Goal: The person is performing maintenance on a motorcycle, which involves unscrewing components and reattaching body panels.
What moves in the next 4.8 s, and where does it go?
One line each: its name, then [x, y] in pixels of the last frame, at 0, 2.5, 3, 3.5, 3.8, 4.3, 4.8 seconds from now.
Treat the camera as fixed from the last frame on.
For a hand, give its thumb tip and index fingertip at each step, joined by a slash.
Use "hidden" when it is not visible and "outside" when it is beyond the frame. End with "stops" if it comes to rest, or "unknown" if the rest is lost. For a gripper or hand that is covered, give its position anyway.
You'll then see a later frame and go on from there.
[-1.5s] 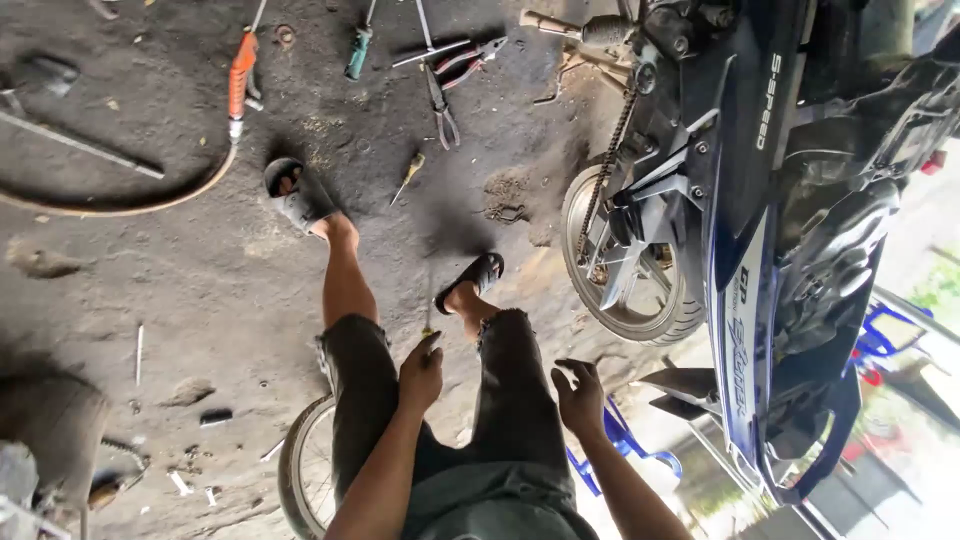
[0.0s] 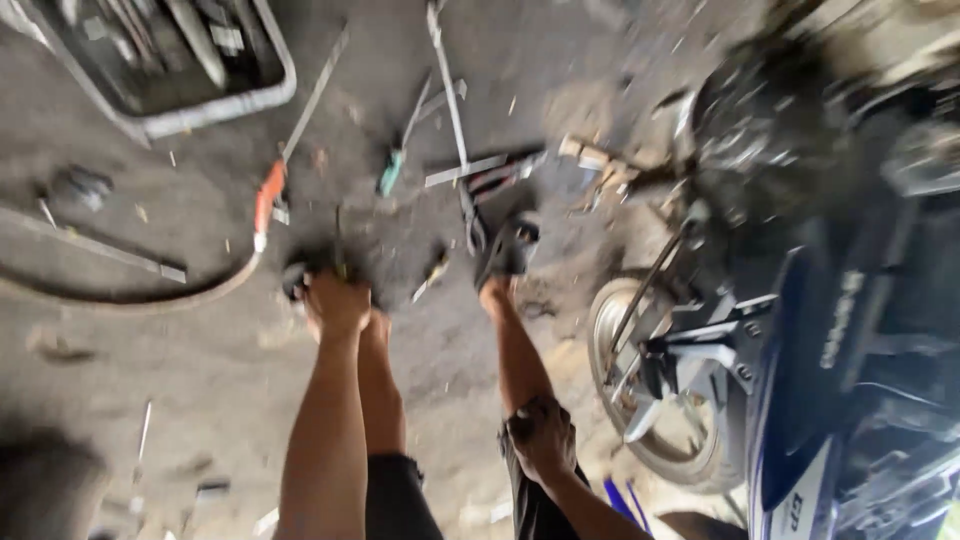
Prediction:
long yellow-handled screwdriver: [341, 264] hidden hidden [317, 261] [324, 265] [329, 260] [323, 268]
small metal screws: hidden hidden hidden hidden hidden outside [475, 361]
right hand: [508, 425]/[522, 412] outside outside outside outside outside [460, 379]/[453, 364]

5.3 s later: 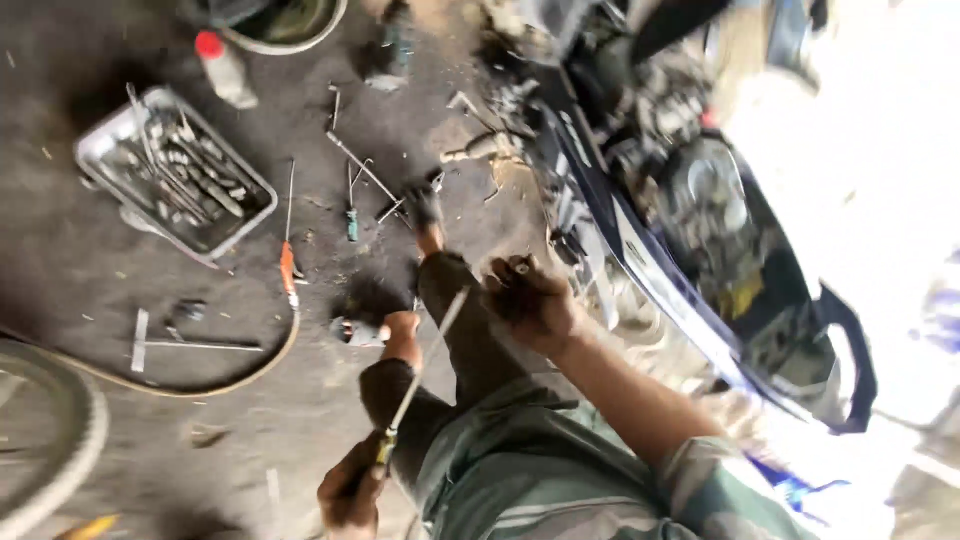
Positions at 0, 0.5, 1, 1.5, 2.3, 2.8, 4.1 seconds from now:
long yellow-handled screwdriver: [405, 408] [583, 447] [660, 482] [755, 352] [817, 306] [795, 288] [784, 304]
dark plastic under-seat liner panel: [780, 322] [780, 322] [780, 322] [768, 358] [723, 321] [706, 313] [704, 327]
small metal screws: [519, 270] [735, 399] [843, 500] hidden hidden hidden hidden
left hand: [382, 465]/[378, 441] [558, 510]/[551, 481] [659, 515]/[644, 489] [749, 379]/[751, 363] [789, 316]/[800, 303] [768, 310]/[781, 291] [771, 317]/[782, 298]
right hand: [529, 273]/[521, 272] [749, 394]/[725, 390] [850, 504]/[835, 494] [843, 401]/[826, 400] [821, 367]/[817, 363] [809, 365]/[799, 356] [772, 364]/[772, 357]

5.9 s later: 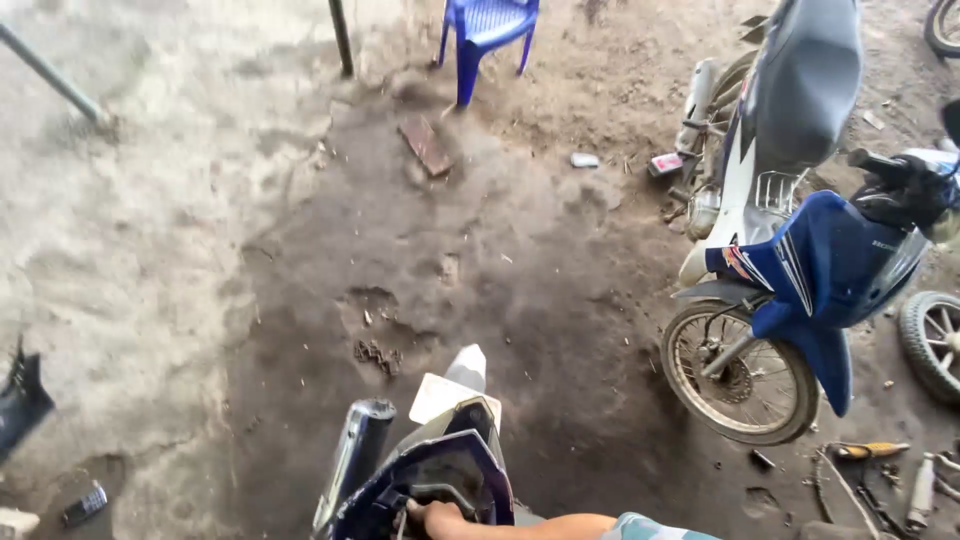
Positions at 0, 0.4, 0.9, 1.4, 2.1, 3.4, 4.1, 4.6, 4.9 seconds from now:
right hand: [405, 497]/[401, 510] [408, 491]/[405, 494] [407, 491]/[408, 502] [411, 507]/[415, 520] [393, 490]/[390, 487] [414, 510]/[416, 512] [415, 514]/[417, 523] [411, 503]/[428, 506] [411, 504]/[427, 512]

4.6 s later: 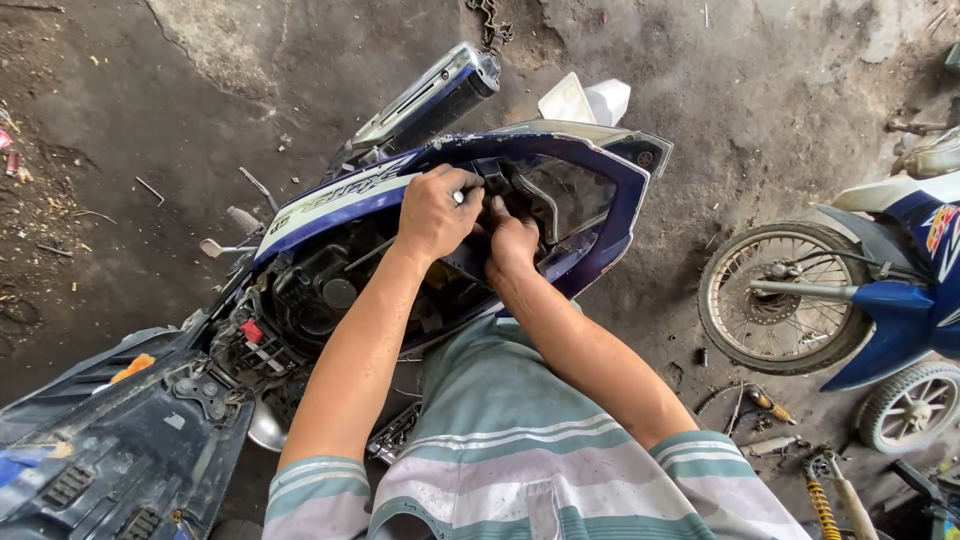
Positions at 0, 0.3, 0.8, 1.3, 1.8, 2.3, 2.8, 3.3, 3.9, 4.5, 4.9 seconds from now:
long yellow-handled screwdriver: [387, 245] [399, 229] [402, 229] [405, 230] [412, 222] [442, 254] [453, 262] [506, 287] [456, 273] [492, 259] [475, 269]
dark plastic under-seat liner panel: [463, 266] [467, 264] [466, 265] [466, 268] [478, 275] [448, 248] [450, 248] [451, 246] [458, 250] [453, 247] [462, 252]
left hand: [481, 188]/[482, 187] [491, 200]/[493, 192] [498, 196]/[494, 199] [498, 199]/[487, 196] [496, 202]/[495, 193] [469, 245]/[458, 233] [317, 347]/[345, 318] [489, 353]/[470, 295] [430, 324]/[408, 281] [458, 321]/[465, 282] [477, 334]/[428, 276]
right hand: [492, 187]/[499, 202] [493, 188]/[497, 206] [491, 198]/[483, 211] [495, 199]/[478, 218] [496, 195]/[482, 209] [488, 200]/[480, 205] [496, 202]/[487, 199] [498, 203]/[485, 198] [493, 196]/[481, 199] [493, 201]/[474, 198] [503, 213]/[484, 213]

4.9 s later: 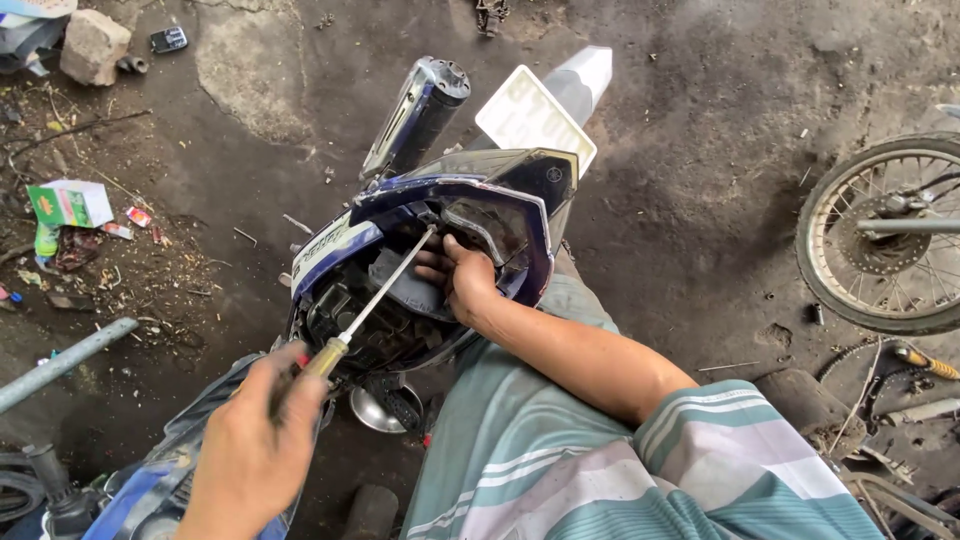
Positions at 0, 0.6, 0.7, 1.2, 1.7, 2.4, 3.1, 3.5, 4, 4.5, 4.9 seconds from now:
long yellow-handled screwdriver: [348, 334] [343, 328] [347, 337] [357, 322] [361, 317] [369, 322] [356, 316] [354, 315] [355, 319] [355, 314] [383, 295]
dark plastic under-seat liner panel: [411, 285] [459, 257] stops
left hand: [341, 400]/[303, 349] [329, 373]/[307, 362] [330, 387]/[326, 378] [332, 400]/[307, 363] [337, 398]/[297, 380] [370, 413]/[310, 369] [341, 389]/[288, 358] [328, 393]/[303, 369] [373, 428]/[284, 346] [338, 386]/[315, 352] [292, 400]/[319, 378]
right hand: [446, 239]/[431, 241] [424, 355]/[414, 323] [373, 390]/[350, 331] [330, 393]/[293, 344] [330, 370]/[307, 345] [341, 367]/[313, 342] [338, 359]/[324, 344] [335, 359]/[307, 332] [336, 345]/[325, 337] [344, 358]/[301, 327] [377, 351]/[359, 341]

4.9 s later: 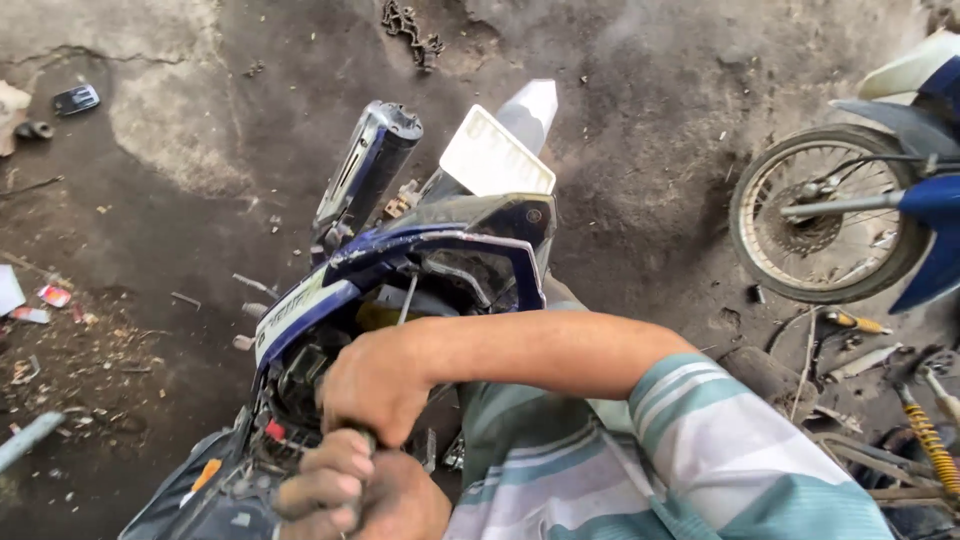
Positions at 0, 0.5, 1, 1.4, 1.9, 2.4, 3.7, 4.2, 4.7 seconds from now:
long yellow-handled screwdriver: [384, 375] [369, 382] outside outside outside outside hidden hidden hidden
left hand: [322, 524]/[341, 488] [372, 537]/[365, 523] outside outside outside outside unknown
right hand: [380, 430]/[357, 420] [338, 432]/[366, 409] [400, 306]/[331, 238] [412, 314]/[373, 291] [321, 354]/[324, 328] [301, 323]/[310, 317] [644, 166]/[654, 162] [578, 88]/[578, 83] [675, 168]/[688, 170]

